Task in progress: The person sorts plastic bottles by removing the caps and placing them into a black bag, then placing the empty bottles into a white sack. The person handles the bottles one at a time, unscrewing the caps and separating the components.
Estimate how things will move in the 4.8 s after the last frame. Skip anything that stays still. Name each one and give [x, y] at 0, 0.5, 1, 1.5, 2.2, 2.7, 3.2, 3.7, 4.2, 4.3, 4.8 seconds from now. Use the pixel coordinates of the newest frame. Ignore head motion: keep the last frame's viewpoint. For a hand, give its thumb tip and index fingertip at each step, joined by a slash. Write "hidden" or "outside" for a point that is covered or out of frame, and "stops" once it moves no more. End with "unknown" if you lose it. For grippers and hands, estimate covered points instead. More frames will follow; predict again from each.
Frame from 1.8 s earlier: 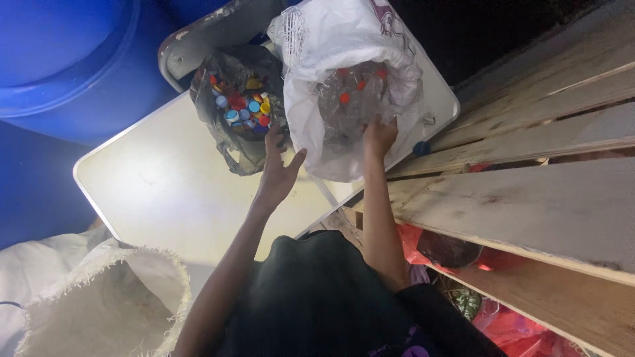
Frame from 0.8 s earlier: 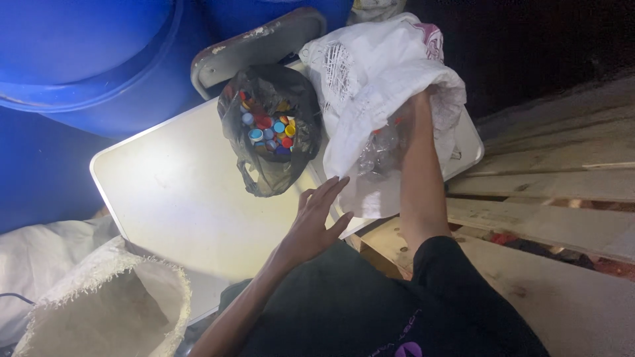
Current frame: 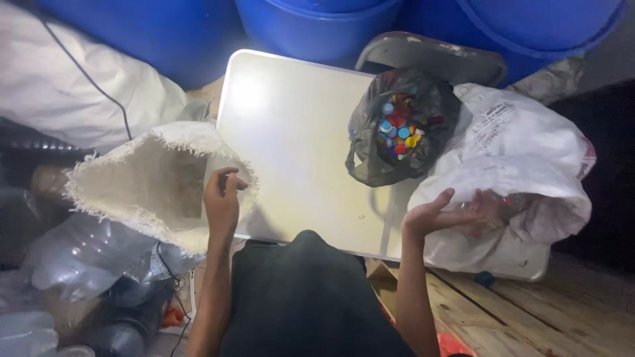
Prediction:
small clear plastic bottle: hidden hidden hidden hidden [183, 195] [262, 205] [299, 207] [323, 178] [325, 172] [317, 178] [280, 214]
white bottle cap with blue print: hidden hidden hidden hidden hidden hidden hidden hidden [349, 162] [342, 168] [307, 207]
left hand: [236, 175]/[240, 170] [187, 175]/[179, 172] [193, 151]/[186, 151] [175, 162]/[170, 156] [200, 214]/[183, 176] [284, 223]/[269, 184] [321, 223]/[309, 180] [341, 195]/[332, 155] [338, 195]/[329, 142] [329, 196]/[321, 144] [294, 224]/[296, 203]
right hand: [454, 189]/[493, 195] [193, 198]/[189, 194] [177, 214]/[182, 211] [192, 214]/[196, 208] [189, 215]/[199, 191] [306, 222]/[309, 206] [411, 141]/[424, 131] [416, 137]/[424, 133] [362, 165]/[358, 148] [349, 174]/[346, 154] [322, 216]/[303, 201]

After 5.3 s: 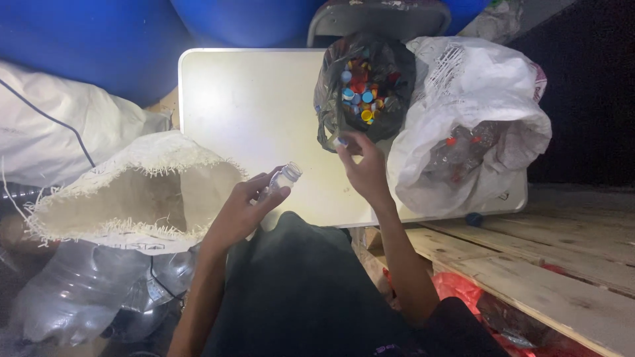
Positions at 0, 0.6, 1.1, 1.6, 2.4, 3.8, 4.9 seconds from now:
small clear plastic bottle: [278, 188] [271, 171] [277, 155] [296, 146] [280, 191] [286, 212] [292, 220]
bright blue bottle cap: [368, 97] [368, 97] [364, 103] [320, 146] [316, 180] [328, 193] [336, 198]
white bottle cap with blue print: [340, 144] hidden hidden [367, 115] stops
left hand: [287, 190]/[285, 190] [281, 172]/[276, 159] [289, 153]/[280, 143] [312, 147]/[300, 129] [299, 200]/[288, 169] [304, 222]/[302, 179] [308, 231]/[310, 187]
right hand: [337, 148]/[339, 132] [367, 102]/[369, 91] [367, 95]/[369, 90] [328, 137]/[324, 119] [314, 189]/[306, 167] [316, 213]/[319, 186] [335, 212]/[331, 196]

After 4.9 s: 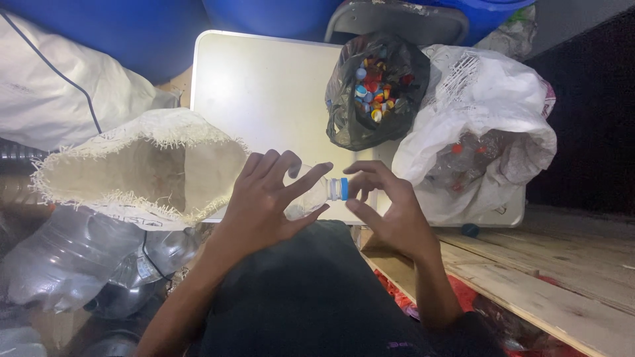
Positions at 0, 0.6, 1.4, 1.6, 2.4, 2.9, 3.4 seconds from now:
small clear plastic bottle: [309, 194] [306, 194] [323, 204] [324, 203] [339, 205] [340, 216] [330, 221]
bright blue bottle cap: [344, 188] [342, 188] [363, 207] [364, 207] [373, 209] [386, 213] [367, 217]
left hand: [322, 208]/[331, 163] [321, 208]/[328, 162] [333, 224]/[349, 185] [336, 224]/[352, 184] [347, 229]/[370, 197] [361, 236]/[376, 191] [351, 244]/[359, 204]
right hand: [349, 193]/[346, 179] [340, 203]/[337, 172] [361, 206]/[362, 186] [361, 205]/[364, 195] [387, 192]/[376, 213] [391, 211]/[390, 201] [358, 226]/[368, 215]

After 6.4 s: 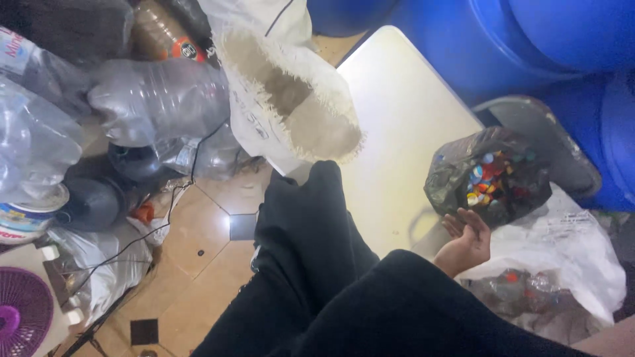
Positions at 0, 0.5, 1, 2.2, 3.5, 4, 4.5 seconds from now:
clear plastic bottle: hidden hidden hidden hidden [366, 122] [411, 172] [447, 193]
white bottle cap with blue print: [472, 199] [472, 199] [472, 199] [472, 199] [472, 199] [472, 199] [482, 216]
frayed white woven sack: [288, 104] [288, 104] [288, 104] [314, 78] [289, 85] stops
right hand: [472, 222]/[472, 212] [462, 224]/[465, 216] [363, 155]/[353, 146] [300, 61]/[303, 46] [378, 160]/[345, 150] [473, 228]/[486, 224] [487, 218]/[491, 216]

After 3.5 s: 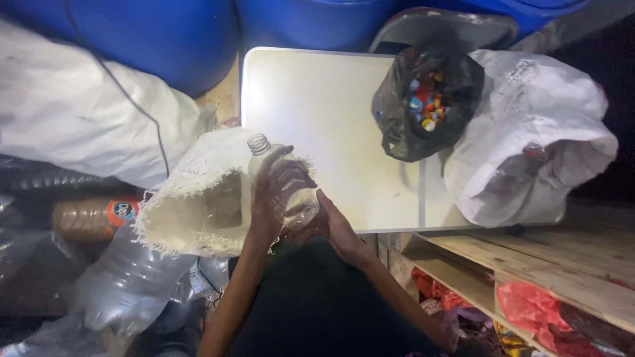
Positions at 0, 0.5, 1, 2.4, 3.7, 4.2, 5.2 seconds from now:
clear plastic bottle: [283, 186] [350, 176] [389, 154] [404, 183] [397, 151] [394, 140] [424, 175]
white bottle cap with blue print: [429, 125] [429, 125] [432, 119] [437, 165] [448, 107] [443, 109] [433, 113]
pale blue bottle cap: hidden hidden hidden hidden hidden [439, 103] [445, 174]
left hand: [267, 176]/[290, 152] [339, 156]/[349, 151] [397, 145]/[387, 135] [419, 177]/[408, 164] [411, 138]/[401, 138] [410, 128]/[390, 125] [444, 196]/[430, 145]
right hand: [321, 193]/[295, 209] [438, 134]/[442, 122] [438, 118]/[439, 113] [455, 172]/[454, 154] [449, 114]/[457, 102] [433, 104]/[439, 100] [450, 165]/[447, 170]

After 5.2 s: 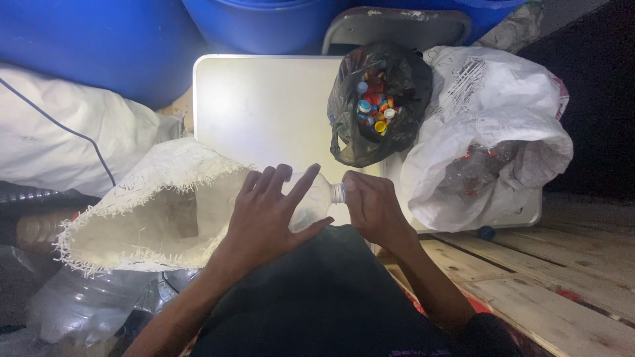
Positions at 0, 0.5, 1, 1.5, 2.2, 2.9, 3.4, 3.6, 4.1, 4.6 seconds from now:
clear plastic bottle: [304, 199] [306, 219] [309, 222] [381, 194] [519, 184] hidden hidden hidden hidden hidden
pale blue bottle cap: [343, 193] [345, 204] [347, 215] [402, 165] [548, 172] hidden hidden hidden hidden hidden
frayed white woven sack: [159, 210] [159, 210] [159, 210] [159, 210] [159, 210] [159, 210] [159, 210] [159, 210] [164, 200] [202, 196]
white sack with printed markings: [488, 131] [488, 131] [488, 131] [488, 131] [488, 131] [488, 139] [494, 128] [471, 131] stops
left hand: [326, 222]/[311, 166] [326, 240]/[322, 183] [329, 245]/[327, 191] [404, 214]/[384, 164] [398, 212]/[395, 198] [415, 206]/[411, 197] [252, 202]/[255, 194] [196, 216]/[203, 211] [93, 247]/[32, 243] [102, 251]/[51, 244]
right hand: [346, 184]/[348, 189] [351, 197]/[354, 199] [354, 197]/[347, 219] [387, 218]/[387, 192] [495, 195]/[518, 193] [545, 127]/[556, 128] [467, 152]/[495, 159] [297, 186]/[285, 180] [114, 171]/[104, 150] [176, 208]/[170, 200]

